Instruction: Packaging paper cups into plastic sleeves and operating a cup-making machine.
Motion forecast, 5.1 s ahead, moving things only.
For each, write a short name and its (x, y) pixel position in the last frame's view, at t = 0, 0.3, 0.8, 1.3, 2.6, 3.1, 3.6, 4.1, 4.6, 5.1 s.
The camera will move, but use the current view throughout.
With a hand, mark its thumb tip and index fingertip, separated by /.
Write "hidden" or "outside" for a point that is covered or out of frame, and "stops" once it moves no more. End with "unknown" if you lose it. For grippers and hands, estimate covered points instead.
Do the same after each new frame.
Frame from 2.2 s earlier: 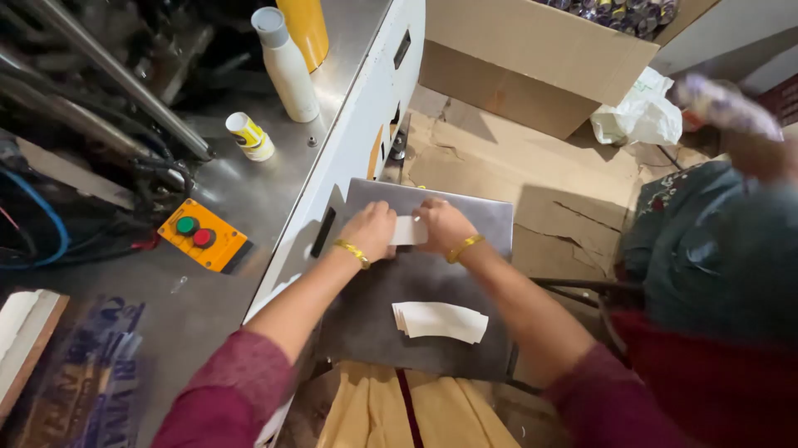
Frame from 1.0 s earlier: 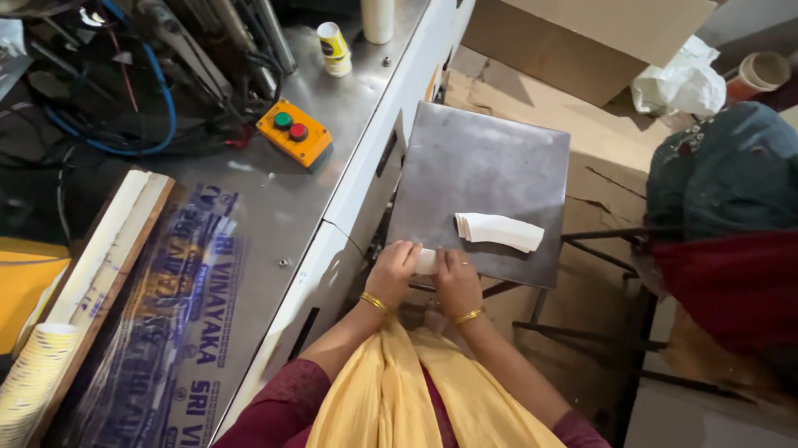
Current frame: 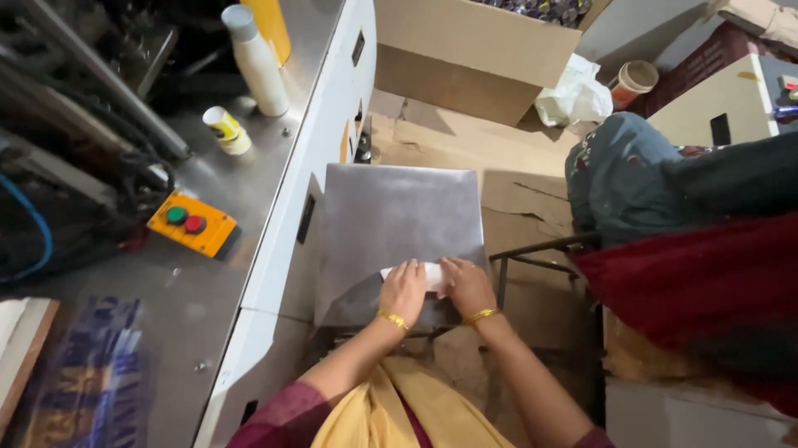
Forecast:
stack of white paper cup blanks: (430, 275) (433, 282) (430, 279) (424, 275) (413, 270) (424, 272) (398, 257) (102, 428) outside outside
left hand: (419, 276)/(418, 265) (417, 276)/(417, 268) (418, 275)/(423, 267) (418, 274)/(398, 246) (387, 276)/(377, 257) (410, 275)/(414, 260) (377, 277)/(370, 257) outside outside outside
right hand: (442, 287)/(442, 260) (441, 298)/(441, 265) (442, 292)/(441, 260) (433, 288)/(438, 259) (429, 283)/(429, 252) (434, 278)/(432, 262) (420, 275)/(421, 252) (165, 413)/(148, 370) outside outside

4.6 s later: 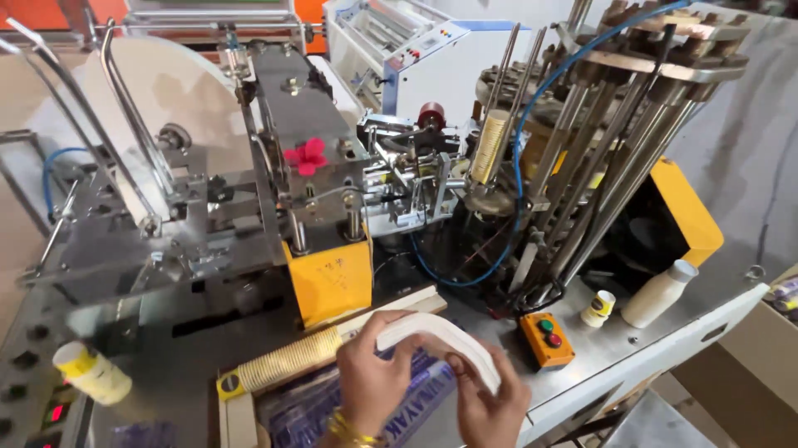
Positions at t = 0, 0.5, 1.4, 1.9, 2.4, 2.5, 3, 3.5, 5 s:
stack of white paper cup blanks: (439, 332) (505, 308) (539, 317) (666, 360) (718, 405) (743, 415) outside outside outside
left hand: (410, 323)/(400, 312) (473, 314)/(478, 283) (525, 315)/(515, 294) (666, 402)/(646, 368) (675, 399)/(678, 385) outside/(706, 431) outside outside outside
right hand: (455, 358)/(470, 340) (489, 332)/(505, 316) (568, 377)/(634, 345) (670, 374)/(701, 358) (708, 417)/(730, 401) (729, 423)/(753, 410) outside outside outside

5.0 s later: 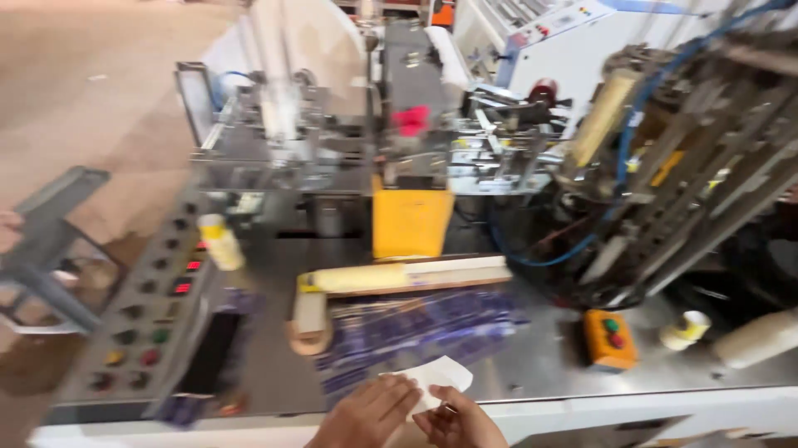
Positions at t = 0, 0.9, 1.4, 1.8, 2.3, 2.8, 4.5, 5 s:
stack of white paper cup blanks: (430, 381) (199, 312) (110, 307) (126, 310) (164, 185) outside (301, 105) (301, 105)
left hand: (402, 420)/(415, 393) (118, 314)/(130, 291) (58, 287)/(63, 275) (97, 287)/(103, 279) (132, 165)/(132, 160) outside unknown
right hand: (437, 387)/(434, 390) (237, 326)/(229, 299) (101, 337)/(96, 314) (92, 337)/(93, 320) (138, 205)/(137, 192) outside unknown

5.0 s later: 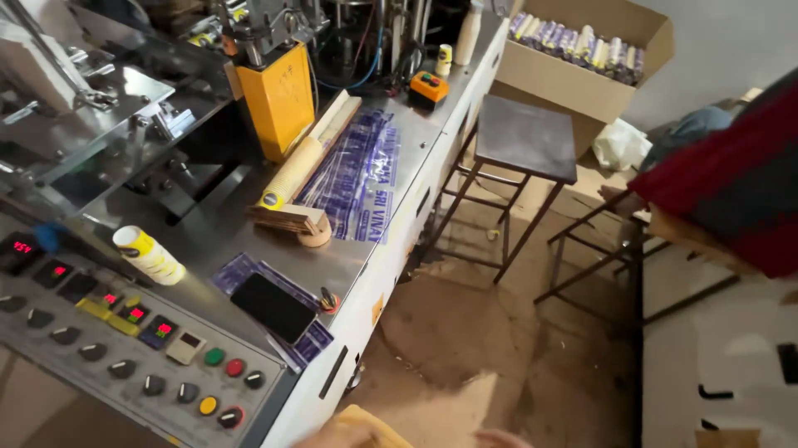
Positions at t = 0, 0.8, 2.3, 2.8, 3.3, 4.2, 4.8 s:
stack of yellow paper cups: outside outside outside outside outside outside (353, 107)
left hand: outside/(362, 427) (366, 231)/(360, 204) outside outside outside outside (356, 126)/(333, 111)

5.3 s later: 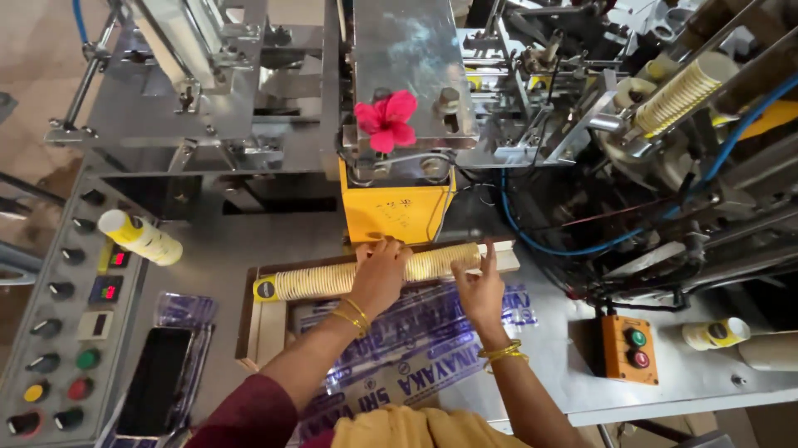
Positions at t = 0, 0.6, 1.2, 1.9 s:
stack of yellow paper cups: (426, 264) (417, 257) (476, 257) (391, 290)
left hand: (399, 272)/(408, 254) (410, 281)/(408, 241) (414, 276)/(408, 243) (354, 349)/(354, 341)
right hand: (456, 263)/(485, 240) (422, 278)/(433, 242) (467, 278)/(478, 245) (404, 337)/(412, 301)

